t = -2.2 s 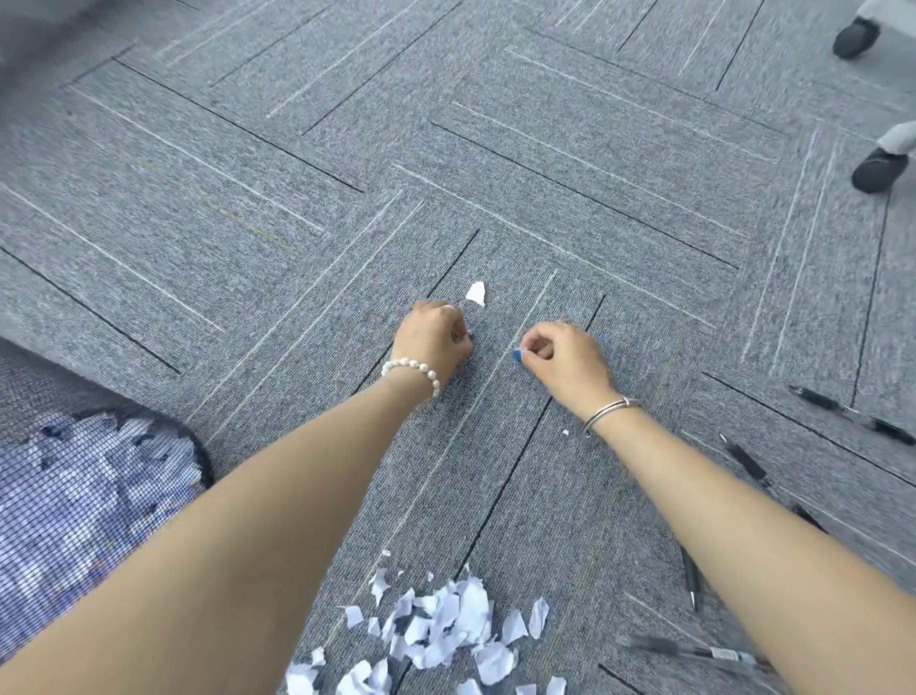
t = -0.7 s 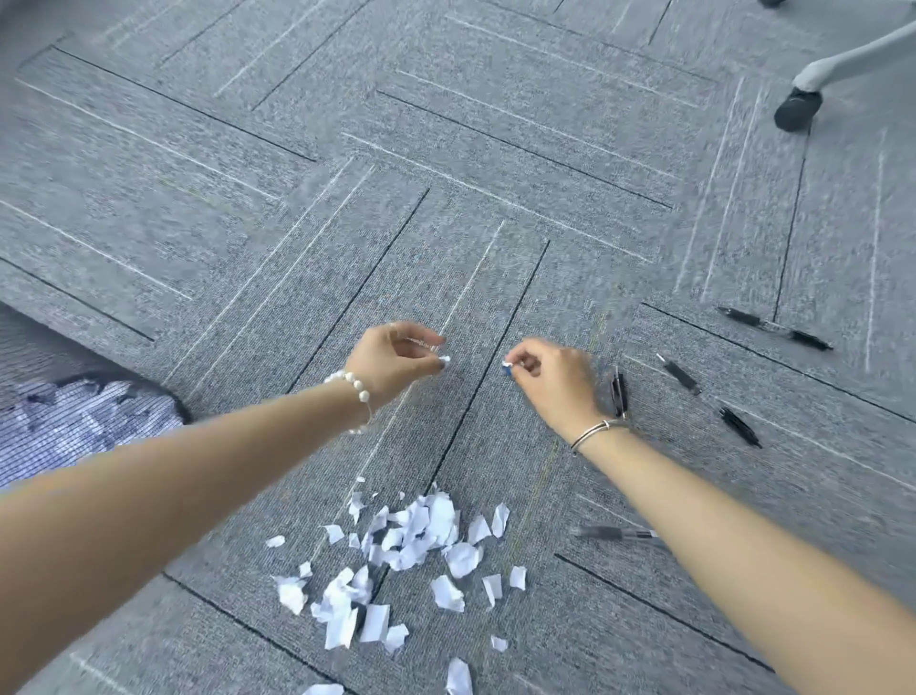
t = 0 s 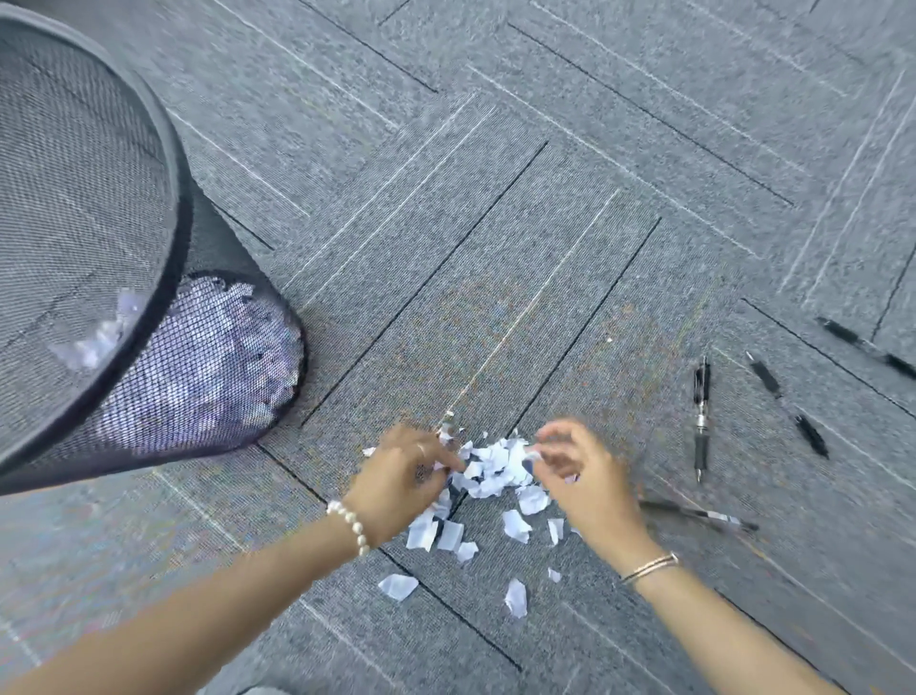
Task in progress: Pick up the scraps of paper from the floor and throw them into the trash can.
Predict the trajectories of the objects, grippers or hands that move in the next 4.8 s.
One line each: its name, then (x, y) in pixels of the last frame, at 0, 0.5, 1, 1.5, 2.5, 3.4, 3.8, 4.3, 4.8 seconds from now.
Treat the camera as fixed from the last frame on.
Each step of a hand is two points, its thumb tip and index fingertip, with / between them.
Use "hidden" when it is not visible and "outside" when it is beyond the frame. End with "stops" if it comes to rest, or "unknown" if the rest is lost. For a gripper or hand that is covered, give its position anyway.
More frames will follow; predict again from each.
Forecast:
pile of white paper scraps: (484, 476) (484, 488) (484, 488) (521, 396) (193, 354) stops
left hand: (455, 471)/(468, 468) (485, 516)/(484, 429) (453, 504)/(466, 483) (456, 371)/(461, 360) outside outside (435, 394)/(427, 390) (472, 552)/(439, 458) (390, 477)/(367, 434)
right hand: (528, 463)/(532, 443) (478, 510)/(489, 437) (504, 493)/(487, 471) (514, 403)/(506, 377) outside (53, 197)/outside (494, 391)/(483, 353) (487, 533)/(526, 458) (532, 494)/(565, 447)

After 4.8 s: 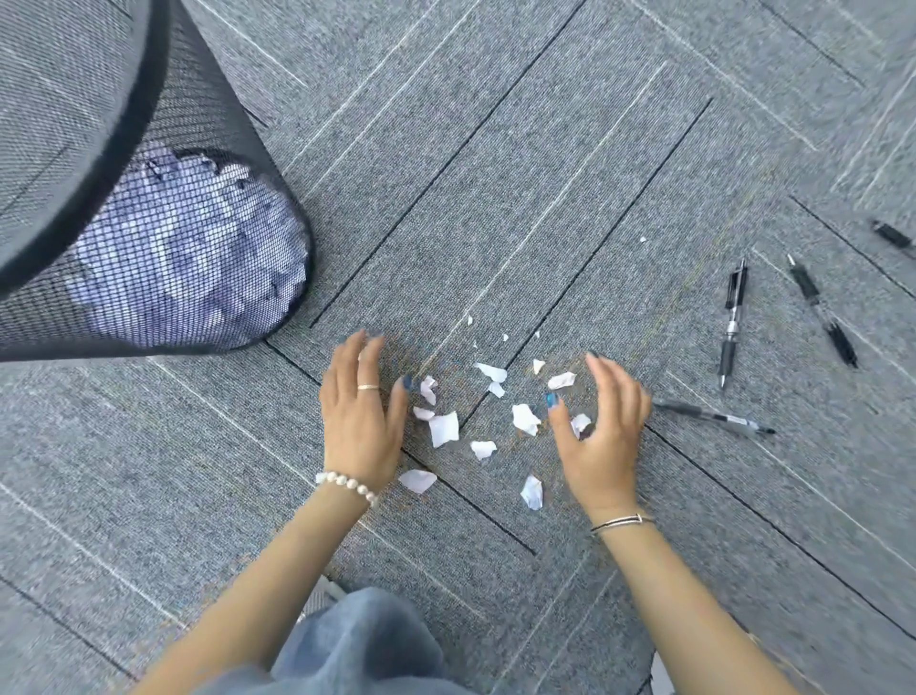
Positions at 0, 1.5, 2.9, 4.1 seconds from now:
small bunch of paper scraps: (438, 420) (439, 403) (466, 442) (427, 479)
bunch of white paper scraps: (527, 416) (498, 389) (568, 415) (586, 497)
left hand: (407, 377)/(382, 334) (437, 406)/(433, 395) (462, 443)/(465, 443) (426, 475)/(424, 468)
right hand: (554, 395)/(590, 349) (488, 388)/(493, 356) (569, 388)/(572, 385) (575, 484)/(578, 486)

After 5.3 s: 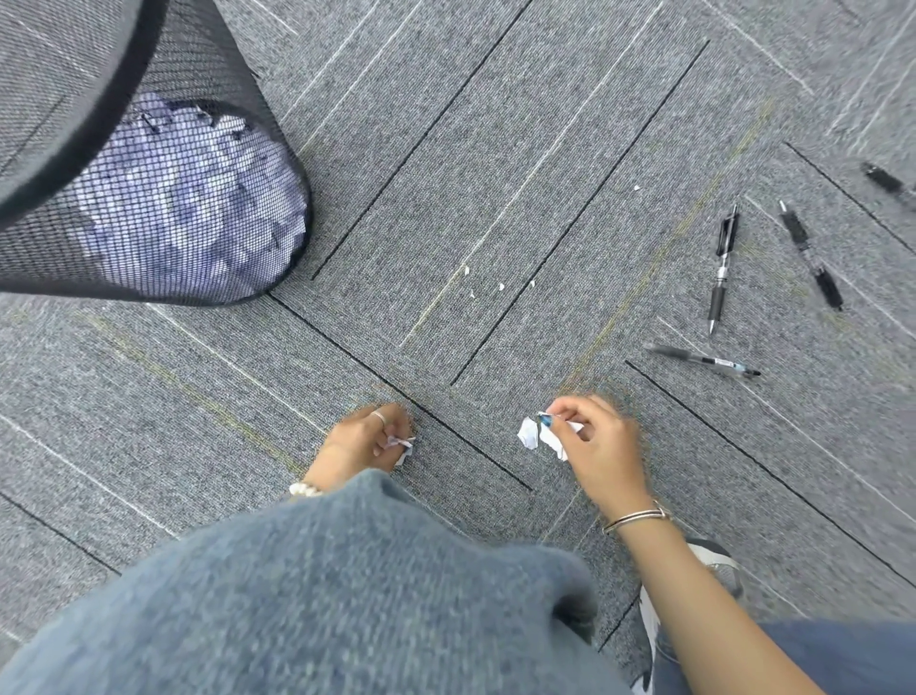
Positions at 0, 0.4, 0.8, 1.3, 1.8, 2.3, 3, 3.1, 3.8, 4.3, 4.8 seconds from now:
small bunch of paper scraps: (402, 447) (390, 456) (390, 465) (391, 470) (397, 433) (406, 366) outside hidden hidden hidden hidden
bunch of white paper scraps: (557, 434) (533, 449) (527, 442) (514, 428) (513, 422) (505, 371) outside hidden hidden hidden hidden
left hand: (401, 441)/(405, 436) (396, 454)/(395, 447) (397, 456)/(397, 443) (388, 470)/(391, 469) (395, 434)/(394, 430) (411, 367)/(404, 363) outside outside unknown
right hand: (551, 419)/(546, 416) (520, 435)/(520, 435) (517, 430)/(515, 430) (506, 414)/(503, 414) (502, 407)/(500, 407) (496, 351)/(498, 351) outside outside outside (557, 264)/(546, 253) (532, 284)/(537, 280)

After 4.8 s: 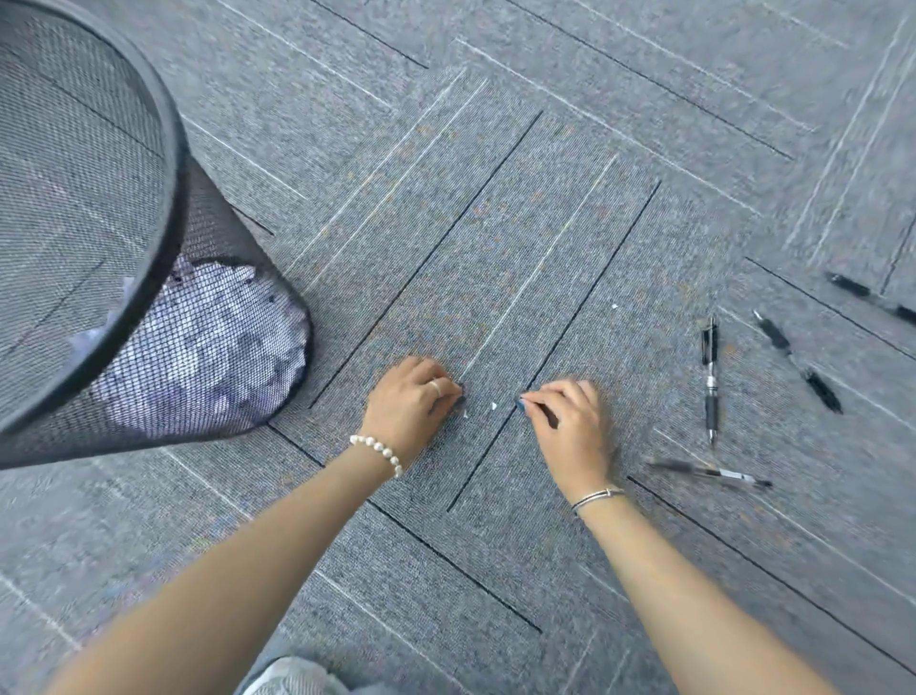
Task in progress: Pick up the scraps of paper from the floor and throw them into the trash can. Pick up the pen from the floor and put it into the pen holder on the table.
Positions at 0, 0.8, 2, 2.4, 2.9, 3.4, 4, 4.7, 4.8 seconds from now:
left hand: (455, 404)/(451, 398) (469, 422)/(460, 416) (485, 383)/(479, 381) (490, 275)/(485, 273) outside outside outside/(565, 4) (713, 454)/(684, 420) (691, 494)/(692, 441)
right hand: (523, 402)/(527, 398) (493, 408)/(498, 404) (620, 300)/(619, 306) (487, 215)/(482, 226) (17, 172)/outside outside (572, 49)/(582, 9) (777, 360)/(775, 354) (759, 387)/(761, 380)

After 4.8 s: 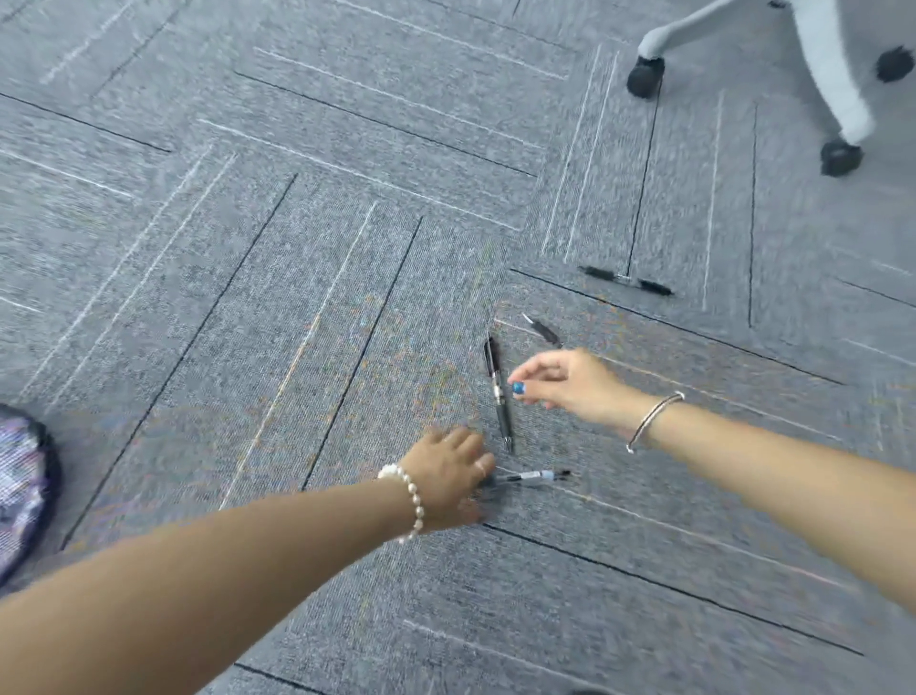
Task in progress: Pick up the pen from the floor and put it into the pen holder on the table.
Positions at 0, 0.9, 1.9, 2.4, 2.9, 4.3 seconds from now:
clear pen with gray grip: (522, 477) (449, 497) (477, 397) (491, 370) (391, 354) hidden
black click pen: (498, 390) (498, 390) (498, 390) (499, 373) (411, 327) hidden
left hand: (492, 508)/(493, 454) (423, 471)/(436, 449) (477, 422)/(462, 420) (502, 395)/(473, 385) (423, 358)/(417, 346) unknown
right hand: (513, 391)/(510, 386) (470, 427)/(469, 415) (515, 392)/(515, 392) (536, 392)/(539, 378) (464, 361)/(461, 342) outside

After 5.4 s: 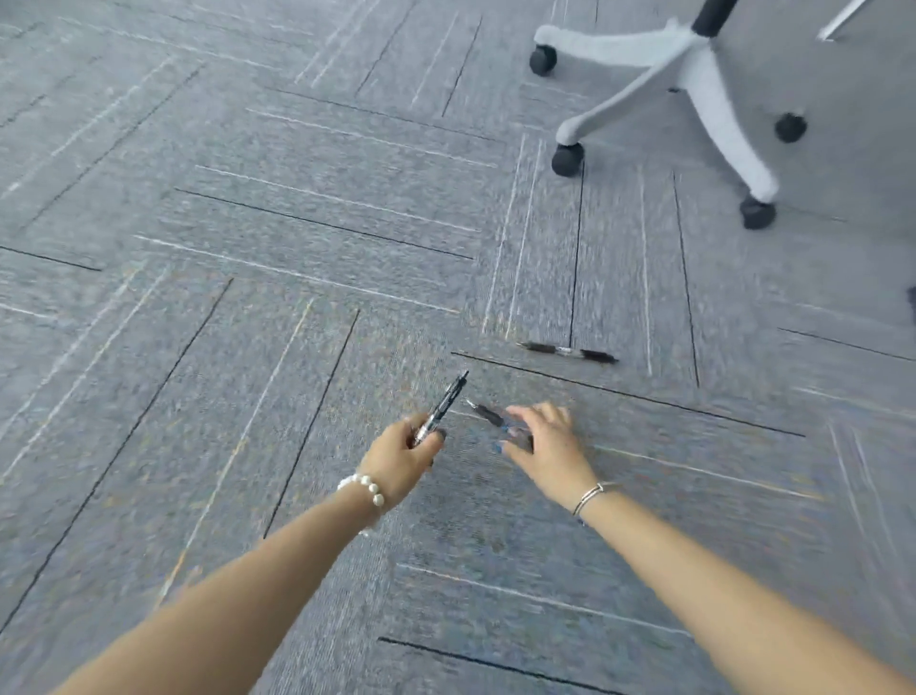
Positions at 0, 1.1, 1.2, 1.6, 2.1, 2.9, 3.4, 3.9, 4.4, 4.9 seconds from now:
clear pen with gray grip: (434, 416) (487, 204) outside hidden hidden hidden hidden hidden hidden hidden
black click pen: (442, 407) (498, 177) outside hidden hidden hidden hidden hidden hidden hidden
black click pen: (504, 426) (614, 322) (789, 105) hidden hidden hidden hidden hidden hidden hidden
black click pen: (570, 351) (629, 327) (745, 206) hidden hidden hidden hidden hidden hidden hidden
left hand: (445, 432)/(440, 431) (494, 209)/(512, 251) outside/(638, 46) unknown
right hand: (501, 440)/(506, 409) (603, 298)/(584, 278) (746, 124)/(717, 77) unknown

